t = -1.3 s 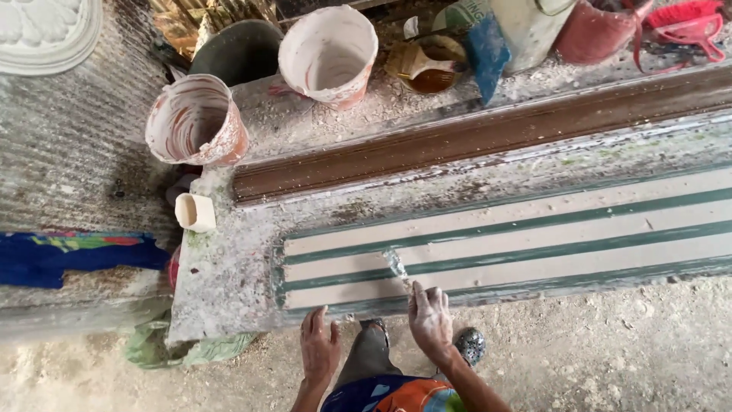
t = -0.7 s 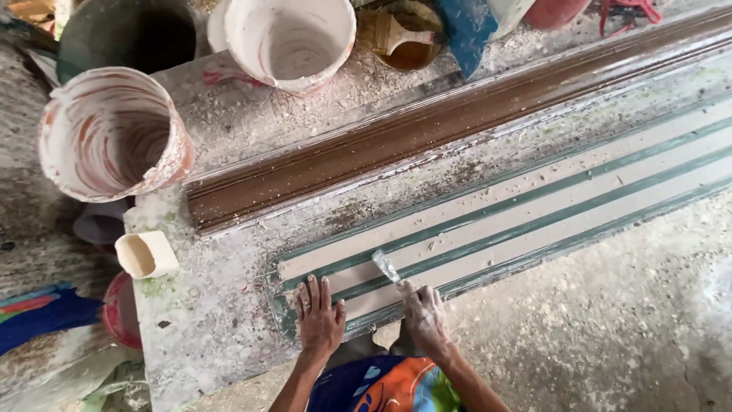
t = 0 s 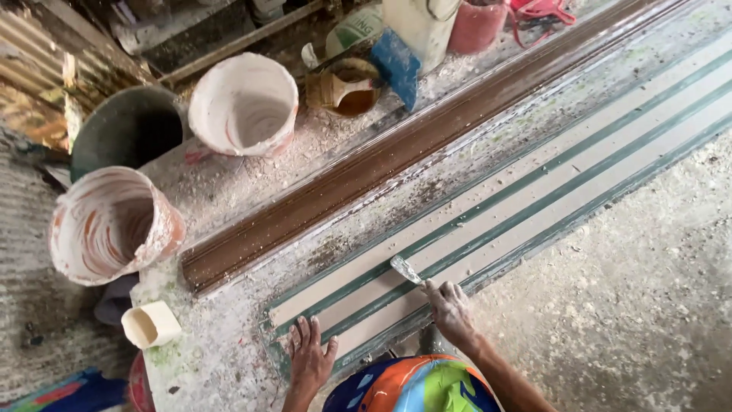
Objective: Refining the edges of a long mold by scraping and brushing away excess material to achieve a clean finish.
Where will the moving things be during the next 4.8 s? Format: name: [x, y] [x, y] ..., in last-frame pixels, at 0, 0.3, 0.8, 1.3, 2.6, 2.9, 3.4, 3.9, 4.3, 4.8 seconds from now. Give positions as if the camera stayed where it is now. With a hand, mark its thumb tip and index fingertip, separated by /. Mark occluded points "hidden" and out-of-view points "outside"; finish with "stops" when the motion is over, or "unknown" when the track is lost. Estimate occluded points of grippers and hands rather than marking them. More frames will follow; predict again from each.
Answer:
metal putty knife: [409, 272] [417, 267] [427, 289] [476, 262] [470, 262] [470, 263] [368, 328] [318, 359] [279, 355] [359, 300]
left hand: [335, 335]/[312, 316] [332, 334]/[311, 317] [331, 332]/[309, 315] [328, 332]/[304, 319] [326, 329]/[301, 319] [329, 335]/[310, 314] [310, 361]/[309, 328] [262, 370]/[248, 355] [271, 354]/[272, 351] [270, 362]/[274, 363]
right hand: [438, 288]/[432, 273] [449, 278]/[445, 273] [458, 302]/[451, 289] [495, 276]/[488, 283] [485, 294]/[482, 277] [478, 296]/[474, 285] [386, 360]/[382, 346] [329, 390]/[326, 374] [310, 373]/[303, 360] [380, 323]/[377, 311]

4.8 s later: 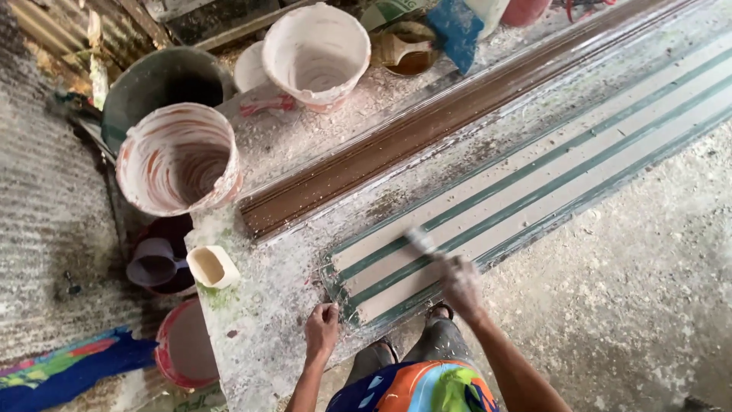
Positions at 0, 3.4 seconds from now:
metal putty knife: [426, 244] [583, 297]
left hand: [335, 305]/[336, 308] [464, 271]/[465, 273]
right hand: [448, 265]/[444, 255] [587, 293]/[577, 296]

